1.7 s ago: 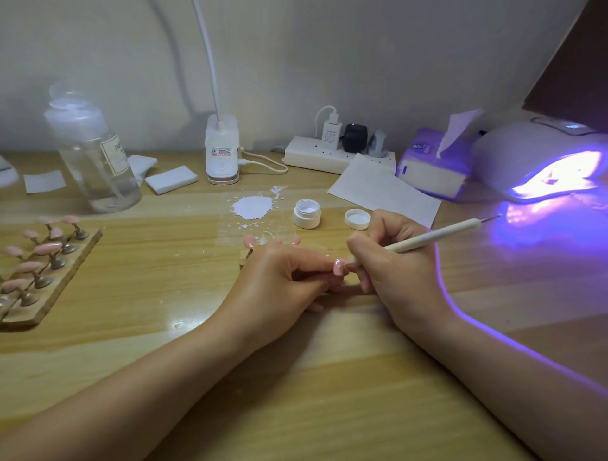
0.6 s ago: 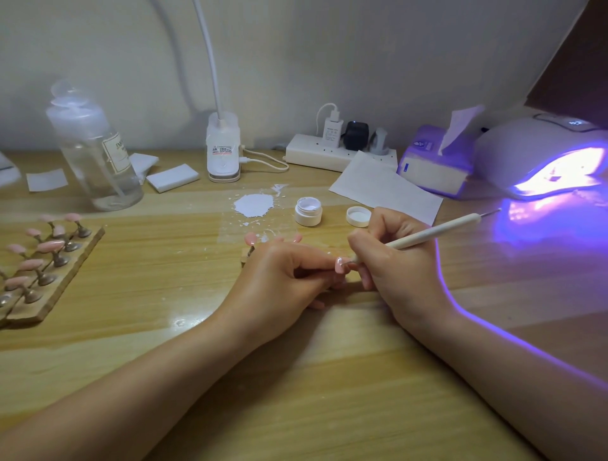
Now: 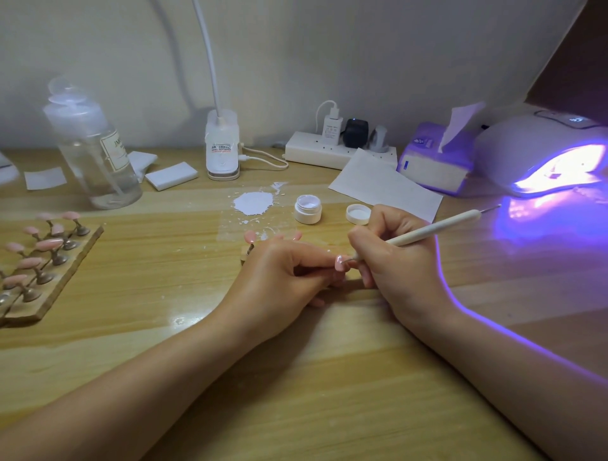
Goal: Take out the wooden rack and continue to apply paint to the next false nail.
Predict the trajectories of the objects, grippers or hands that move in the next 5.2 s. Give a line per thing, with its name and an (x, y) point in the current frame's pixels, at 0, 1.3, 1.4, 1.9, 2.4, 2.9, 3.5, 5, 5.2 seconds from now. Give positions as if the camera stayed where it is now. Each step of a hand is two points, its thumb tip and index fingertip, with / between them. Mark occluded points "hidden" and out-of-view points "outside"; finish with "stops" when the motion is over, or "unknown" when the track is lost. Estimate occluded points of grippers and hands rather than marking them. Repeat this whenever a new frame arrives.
white dotting pen: (423, 232) (439, 237) (444, 235) (443, 200) (358, 179) (347, 180) (344, 181) (425, 243) (424, 243)
left hand: (345, 268)/(356, 263) (342, 271)/(357, 269) (340, 272)/(359, 271) (339, 268)/(356, 267) (341, 265)/(347, 273) (339, 265)/(349, 273) (342, 265)/(350, 272) (342, 266)/(361, 264) (342, 269)/(362, 266)
right hand: (346, 234)/(374, 249) (365, 210)/(396, 242) (369, 199)/(393, 237) (376, 147)/(388, 179) (309, 152)/(338, 191) (299, 163)/(330, 198) (297, 165)/(328, 198) (343, 230)/(382, 255) (356, 244)/(382, 256)

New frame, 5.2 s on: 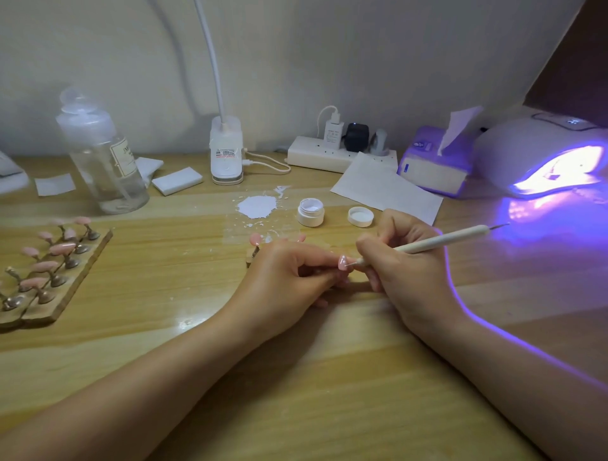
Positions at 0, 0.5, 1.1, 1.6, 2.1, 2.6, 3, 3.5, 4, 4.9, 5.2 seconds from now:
right hand: (359, 246)/(383, 257) (357, 245)/(378, 260) (357, 244)/(390, 258) (357, 244)/(385, 257) (354, 244)/(387, 256) (353, 239)/(386, 257) (358, 233)/(386, 248) (353, 236)/(384, 252) (352, 241)/(384, 256) stops

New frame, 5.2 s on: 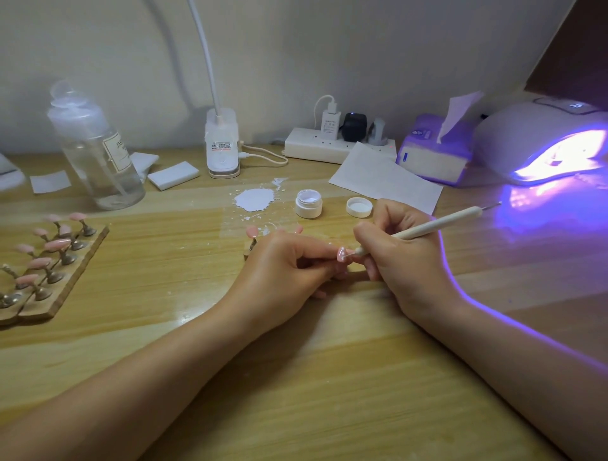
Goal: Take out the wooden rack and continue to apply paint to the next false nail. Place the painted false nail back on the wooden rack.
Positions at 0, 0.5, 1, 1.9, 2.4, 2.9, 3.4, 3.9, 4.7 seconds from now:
white dotting pen: (420, 230) (421, 230) (430, 227) (441, 231) (426, 237) (394, 244) (421, 230) (385, 247) (374, 248)
pink false nail on metal stand: (342, 254) (342, 254) (343, 255) (342, 255) (345, 245) (332, 233) (348, 212) (326, 235) (320, 234)
left hand: (346, 261)/(370, 257) (347, 263)/(367, 258) (344, 265)/(362, 260) (358, 271)/(356, 260) (351, 253)/(359, 246) (340, 245)/(345, 239) (354, 250)/(337, 217) (294, 209)/(285, 161) (301, 240)/(311, 193)
right hand: (353, 231)/(385, 244) (358, 233)/(391, 242) (359, 215)/(392, 236) (395, 175)/(374, 217) (360, 192)/(365, 218) (323, 243)/(342, 204) (348, 206)/(373, 182) (320, 234)/(336, 214) (311, 235)/(323, 216)

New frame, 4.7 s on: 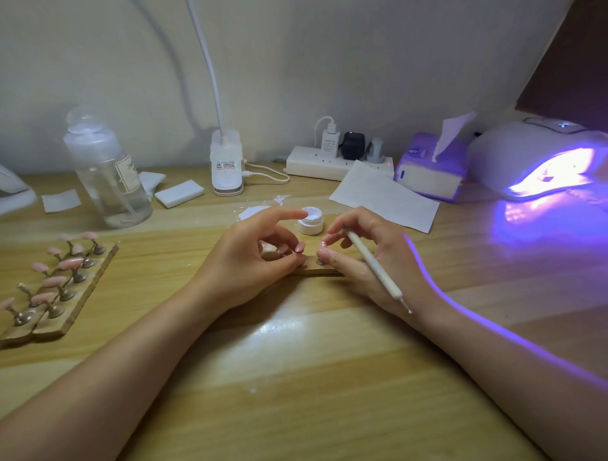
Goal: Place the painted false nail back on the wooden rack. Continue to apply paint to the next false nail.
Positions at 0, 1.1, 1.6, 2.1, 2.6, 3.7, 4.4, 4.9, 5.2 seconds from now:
white dotting pen: (374, 265) (381, 263) (409, 238) (405, 237) (423, 210) (348, 188) (345, 191) (394, 162) (434, 236)
pink false nail on metal stand: (299, 249) (302, 243) (332, 246) (340, 267) (344, 270) (340, 265) stops
left hand: (303, 257)/(313, 213) (303, 240)/(315, 215) (342, 256)/(344, 252) (336, 274)/(349, 275) (341, 272)/(348, 273) (335, 268)/(341, 269) (334, 266)/(342, 269) (337, 268)/(341, 275) (340, 267)/(350, 273)
right hand: (313, 252)/(325, 234) (338, 239)/(342, 233) (403, 202)/(396, 185) (394, 197)/(411, 183) (391, 175)/(375, 195) (309, 170)/(329, 202) (310, 175)/(328, 208) (342, 119)/(334, 152) (364, 198)/(375, 240)

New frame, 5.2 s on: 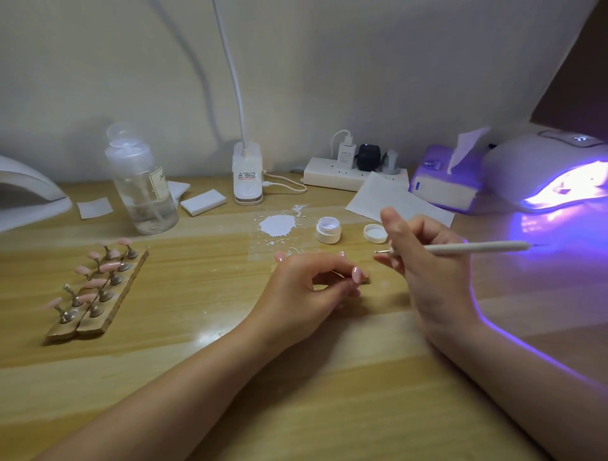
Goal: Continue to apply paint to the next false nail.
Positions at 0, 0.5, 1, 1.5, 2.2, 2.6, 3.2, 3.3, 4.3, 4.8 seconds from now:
white dotting pen: (454, 248) (440, 257) (433, 254) stops
left hand: (360, 276)/(371, 282) (358, 282)/(378, 278) (360, 283)/(377, 282) (356, 284)/(371, 285) stops
right hand: (386, 211)/(396, 251) (361, 241)/(390, 265) (358, 250)/(389, 266) stops

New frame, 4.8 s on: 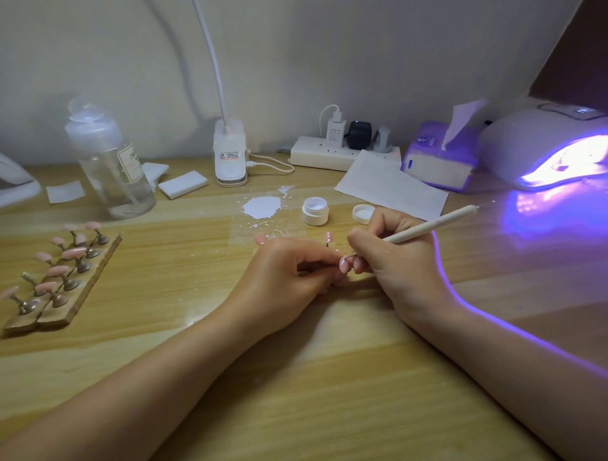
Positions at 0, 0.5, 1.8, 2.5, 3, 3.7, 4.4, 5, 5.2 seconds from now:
white dotting pen: (419, 230) (419, 229) (420, 229) (442, 191) (363, 183) (351, 184) (375, 179) (437, 223) (426, 235)
right hand: (343, 235)/(372, 248) (345, 234)/(373, 248) (347, 234)/(376, 246) (361, 148)/(381, 186) (317, 163)/(343, 193) (308, 177)/(334, 199) (326, 154)/(343, 184) (365, 184)/(377, 230) (338, 212)/(376, 246)

